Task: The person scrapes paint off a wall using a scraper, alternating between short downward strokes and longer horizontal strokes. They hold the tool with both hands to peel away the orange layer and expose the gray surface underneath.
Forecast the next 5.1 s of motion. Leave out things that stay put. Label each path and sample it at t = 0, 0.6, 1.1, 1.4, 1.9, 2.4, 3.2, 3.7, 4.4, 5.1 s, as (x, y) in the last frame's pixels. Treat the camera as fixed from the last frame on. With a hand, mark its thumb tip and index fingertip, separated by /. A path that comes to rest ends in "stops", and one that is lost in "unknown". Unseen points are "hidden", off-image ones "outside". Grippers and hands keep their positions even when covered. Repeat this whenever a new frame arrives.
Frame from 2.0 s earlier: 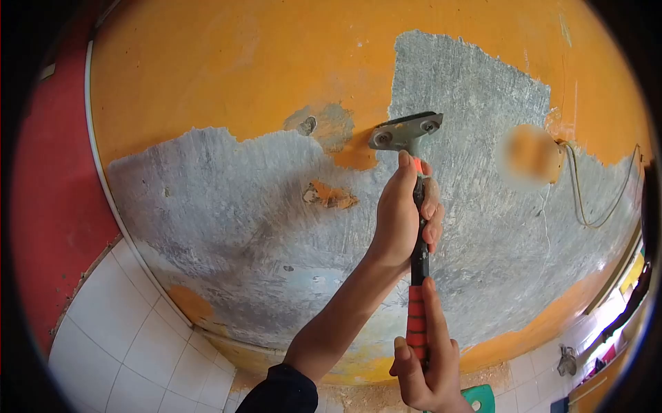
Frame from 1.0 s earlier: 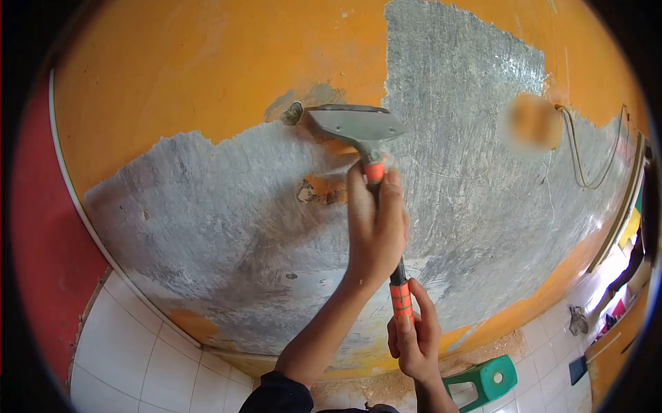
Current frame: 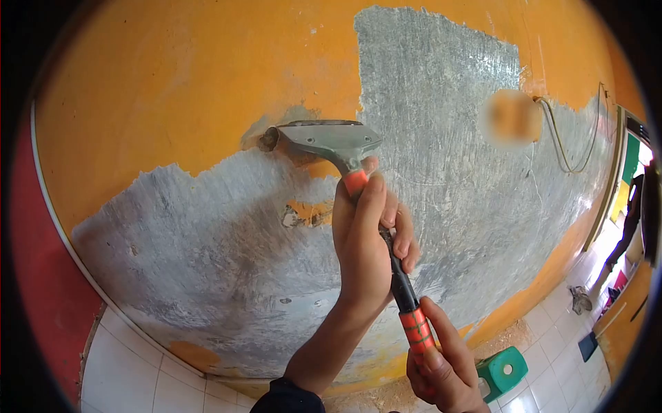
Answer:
metal scraper with black and orange handle: (387, 240) (392, 237) (392, 233) (395, 232) (395, 235) (387, 239) (397, 237) (398, 239) (405, 215) (408, 185)
left hand: (376, 171)/(393, 157) (373, 155)/(386, 147) (371, 148)/(383, 137) (373, 147)/(383, 141) (366, 143)/(382, 163) (371, 153)/(385, 142) (383, 145)/(387, 161) (388, 138)/(385, 149) (377, 105)/(385, 136) (377, 82)/(380, 104)
right hand: (430, 354)/(426, 300) (449, 369)/(426, 292) (454, 365)/(432, 286) (431, 360)/(436, 293) (434, 364)/(430, 295) (417, 357)/(421, 292) (428, 354)/(427, 285) (430, 357)/(427, 283) (448, 351)/(435, 271) (457, 332)/(442, 239)

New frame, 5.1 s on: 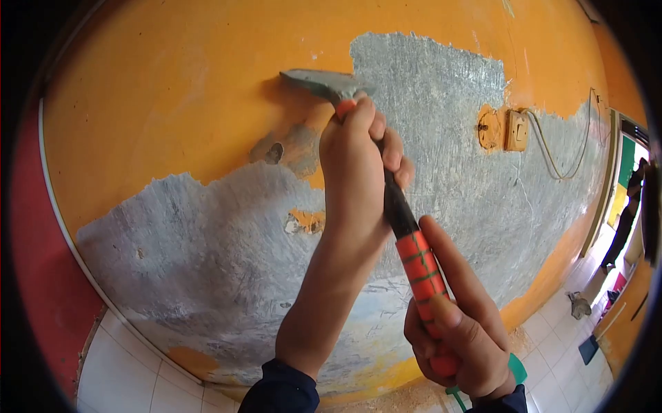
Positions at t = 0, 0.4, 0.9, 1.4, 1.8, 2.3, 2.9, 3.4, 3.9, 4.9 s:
metal scraper with black and orange handle: (391, 191) (394, 202) (395, 188) (399, 188) (385, 264) (384, 280) (376, 266) (367, 271) (370, 273) (354, 264)
left hand: (366, 106)/(369, 125) (369, 98)/(372, 117) (369, 100)/(374, 119) (376, 100)/(381, 118) (372, 218)/(380, 204) (357, 245)/(374, 227) (354, 234)/(373, 231) (344, 231)/(365, 229) (346, 230)/(369, 227) (336, 217)/(358, 211)
right hand: (434, 308)/(423, 237) (440, 324)/(423, 248) (446, 312)/(424, 238) (452, 310)/(428, 236) (403, 352)/(412, 312) (424, 357)/(424, 334) (435, 350)/(431, 326) (406, 368)/(410, 337) (406, 375)/(410, 336) (382, 379)/(394, 332)

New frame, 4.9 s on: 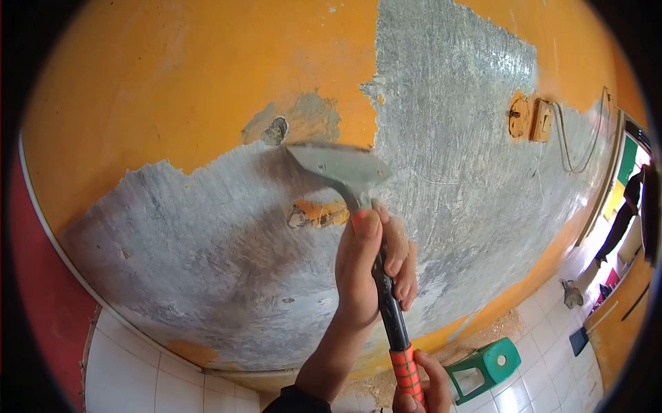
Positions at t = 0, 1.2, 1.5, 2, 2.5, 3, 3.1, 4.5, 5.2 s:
metal scraper with black and orange handle: (383, 279) (395, 269) (398, 262) (406, 240) (407, 267) (414, 252) (416, 250) (422, 221) (423, 228)
left hand: (361, 218)/(390, 212) (370, 200)/(403, 195) (372, 189)/(405, 184) (382, 165)/(406, 170) (381, 197)/(417, 194) (394, 167)/(416, 203) (389, 157)/(413, 199) (377, 102)/(406, 143) (386, 107)/(414, 151)
right hand: (408, 399)/(425, 353) (423, 390)/(431, 336) (431, 390)/(436, 332) (440, 377)/(452, 317) (434, 382)/(450, 325) (442, 384)/(452, 325) (441, 383)/(452, 323) (459, 385)/(472, 303) (452, 381)/(461, 295)

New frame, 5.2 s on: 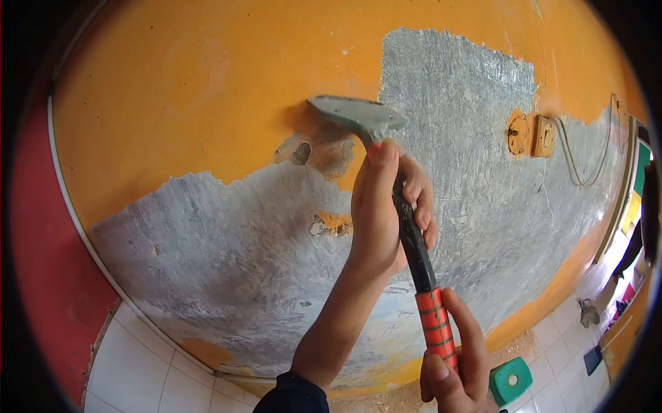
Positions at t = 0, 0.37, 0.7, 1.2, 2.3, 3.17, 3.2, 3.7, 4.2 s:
metal scraper with black and orange handle: (409, 227) (411, 210) (412, 192) (413, 184) (424, 156) (428, 164) (427, 167) (430, 161) (430, 158)
left hand: (381, 137)/(403, 169) (377, 114)/(401, 156) (375, 103)/(399, 143) (377, 86)/(397, 117) (378, 61)/(398, 89) (384, 68)/(403, 88) (385, 73)/(403, 94) (390, 61)/(407, 79) (392, 66)/(408, 85)
right hand: (434, 358)/(450, 291) (449, 356)/(456, 279) (447, 339)/(460, 263) (444, 339)/(455, 259) (478, 317)/(479, 226) (480, 324)/(478, 235) (481, 325)/(480, 236) (487, 321)/(483, 219) (485, 332)/(483, 228)

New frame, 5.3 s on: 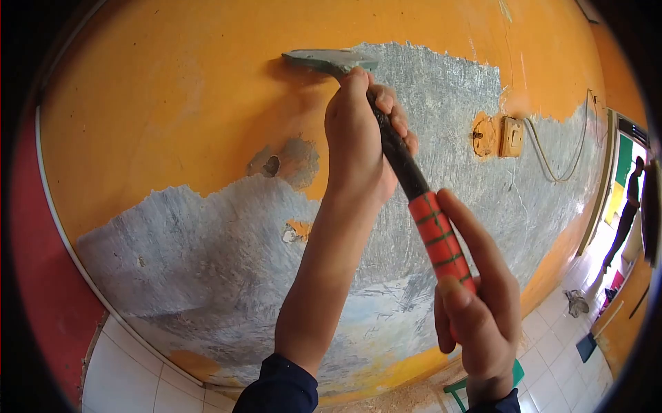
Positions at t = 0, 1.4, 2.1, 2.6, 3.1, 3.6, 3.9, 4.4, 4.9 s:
metal scraper with black and orange handle: (394, 148) (353, 285) (358, 279) (356, 280) (352, 283) (357, 285) (359, 278) (360, 266) (357, 262)
left hand: (358, 75)/(372, 95) (342, 251)/(355, 248) (335, 243)/(359, 240) (333, 247)/(356, 241) (330, 240)/(352, 248) (335, 243)/(358, 241) (337, 234)/(362, 234) (337, 218)/(360, 213) (326, 210)/(353, 213)
right hand: (455, 291)/(446, 211) (388, 377)/(393, 351) (390, 371)/(396, 338) (392, 372)/(398, 338) (386, 372)/(390, 336) (390, 376)/(394, 337) (391, 372)/(395, 332) (398, 368)/(399, 323) (393, 369)/(394, 325)

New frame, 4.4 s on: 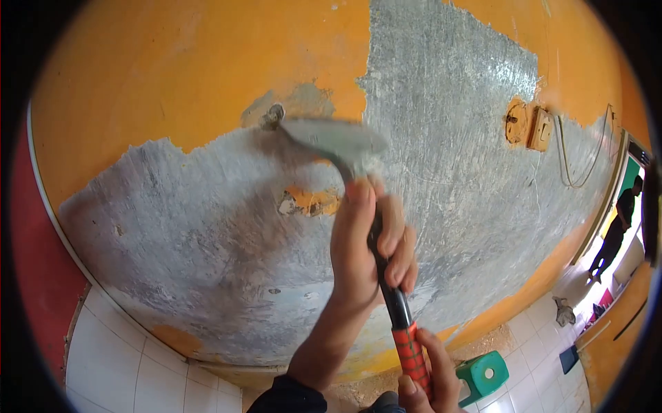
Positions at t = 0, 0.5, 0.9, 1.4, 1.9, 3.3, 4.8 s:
metal scraper with black and orange handle: (380, 255) (376, 249) (375, 261) (376, 240) (381, 235) (390, 230) (409, 170)
left hand: (355, 188)/(388, 184) (342, 175)/(378, 184) (348, 192)/(385, 191) (340, 157)/(385, 152) (351, 155)/(390, 147) (358, 133)/(390, 146) (356, 53)/(392, 96)
right hand: (410, 381)/(418, 328) (403, 381)/(411, 330) (399, 389)/(414, 333) (404, 381)/(413, 323) (405, 384)/(424, 318) (422, 377)/(430, 306) (444, 351)/(461, 251)

